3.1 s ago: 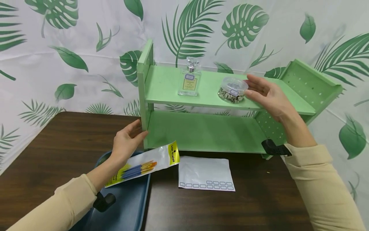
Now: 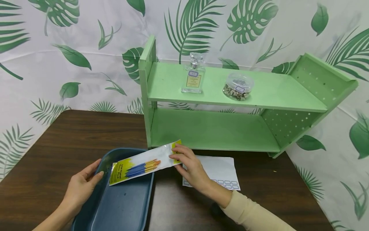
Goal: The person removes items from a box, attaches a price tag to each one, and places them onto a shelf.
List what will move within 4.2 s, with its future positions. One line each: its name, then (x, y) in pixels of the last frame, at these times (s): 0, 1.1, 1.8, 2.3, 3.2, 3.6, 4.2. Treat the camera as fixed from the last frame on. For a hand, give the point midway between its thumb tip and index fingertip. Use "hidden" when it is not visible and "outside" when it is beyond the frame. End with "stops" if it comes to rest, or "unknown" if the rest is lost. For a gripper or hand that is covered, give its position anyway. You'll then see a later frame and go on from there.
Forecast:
yellow and clear pack of paintbrushes: (148, 164) (151, 172) (164, 183) (183, 197) (201, 208) (203, 208) (205, 207)
right hand: (174, 161) (181, 170) (205, 189) (222, 207) (237, 215) (237, 218) (239, 177)

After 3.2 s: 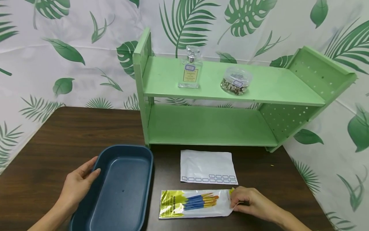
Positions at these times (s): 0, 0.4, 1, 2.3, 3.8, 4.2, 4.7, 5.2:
left hand: (101, 162) (101, 162) (102, 162) (102, 162) (126, 148) (183, 171) (191, 174) (184, 169)
right hand: (234, 210) (235, 213) (237, 173) (233, 163) (234, 163) (234, 163) (235, 162) (235, 159)

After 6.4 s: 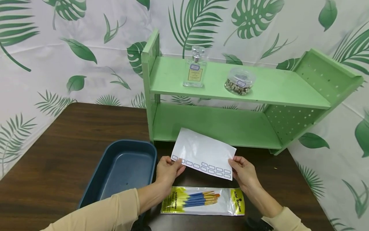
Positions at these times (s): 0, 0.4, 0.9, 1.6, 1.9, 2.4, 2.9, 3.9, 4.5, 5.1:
white sheet of price labels: (204, 153) (204, 153) (199, 153) (198, 156) (198, 156) (198, 158) (198, 159) (198, 159) (198, 157) (196, 155)
small blue-bordered price tag sticker: (205, 164) (203, 164) (200, 164) (198, 167) (198, 167) (198, 168) (198, 170) (198, 170) (198, 167) (195, 166)
left hand: (179, 161) (182, 161) (189, 157) (195, 166) (196, 167) (196, 168) (197, 170) (195, 171) (197, 167) (195, 165)

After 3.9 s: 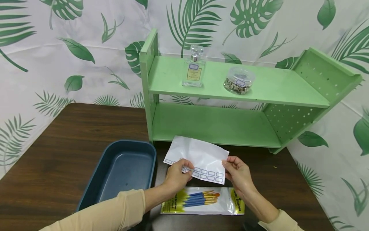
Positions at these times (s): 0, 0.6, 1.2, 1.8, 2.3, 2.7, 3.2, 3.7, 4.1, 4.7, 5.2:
white sheet of price labels: (197, 158) (197, 156) (195, 154) (196, 154) (196, 155) (196, 155) (196, 156) (196, 155) (199, 156) (211, 165) (212, 164)
small blue-bordered price tag sticker: (197, 169) (197, 167) (195, 166) (196, 166) (195, 167) (197, 167) (196, 167) (198, 166) (199, 164) (188, 167) (190, 172)
left hand: (195, 171) (196, 166) (195, 165) (195, 164) (195, 166) (196, 166) (196, 165) (198, 165) (198, 164) (188, 167) (189, 170)
right hand: (225, 161) (226, 161) (225, 161) (226, 161) (226, 161) (226, 161) (226, 162) (226, 162) (228, 162) (237, 163) (238, 161)

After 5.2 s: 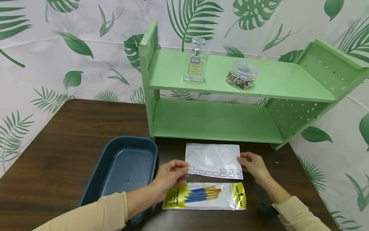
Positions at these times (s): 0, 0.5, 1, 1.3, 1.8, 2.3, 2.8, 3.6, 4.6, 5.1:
small blue-bordered price tag sticker: (191, 168) (197, 172) (205, 178) (206, 178) (206, 179) (205, 182) (205, 186) (205, 191) stops
left hand: (190, 167) (195, 170) (203, 176) (205, 177) (205, 178) (204, 181) (204, 187) (203, 191) stops
right hand: (239, 157) (236, 159) (213, 175) (211, 178) (210, 180) (211, 182) (210, 187) (210, 190) stops

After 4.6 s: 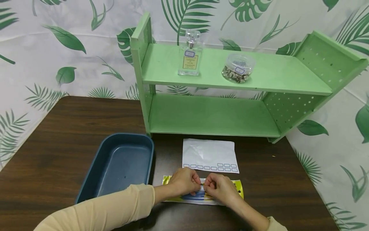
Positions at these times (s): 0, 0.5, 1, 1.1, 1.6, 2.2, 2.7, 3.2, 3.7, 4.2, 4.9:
yellow and clear pack of paintbrushes: (202, 191) (202, 191) (202, 191) (202, 191) (202, 191) (202, 191) (201, 191) (201, 191) (202, 191) (202, 185) (207, 143)
small blue-bordered price tag sticker: (202, 188) (202, 188) (201, 189) (201, 189) (200, 189) (200, 189) (200, 190) (200, 189) (201, 189) (203, 185) (209, 141)
left hand: (200, 188) (200, 188) (199, 186) (198, 186) (197, 183) (187, 158) (143, 115) (146, 105) (151, 105) stops
right hand: (207, 187) (207, 187) (208, 183) (208, 183) (209, 186) (208, 187) (209, 187) (209, 187) (210, 187) (212, 182) (220, 141)

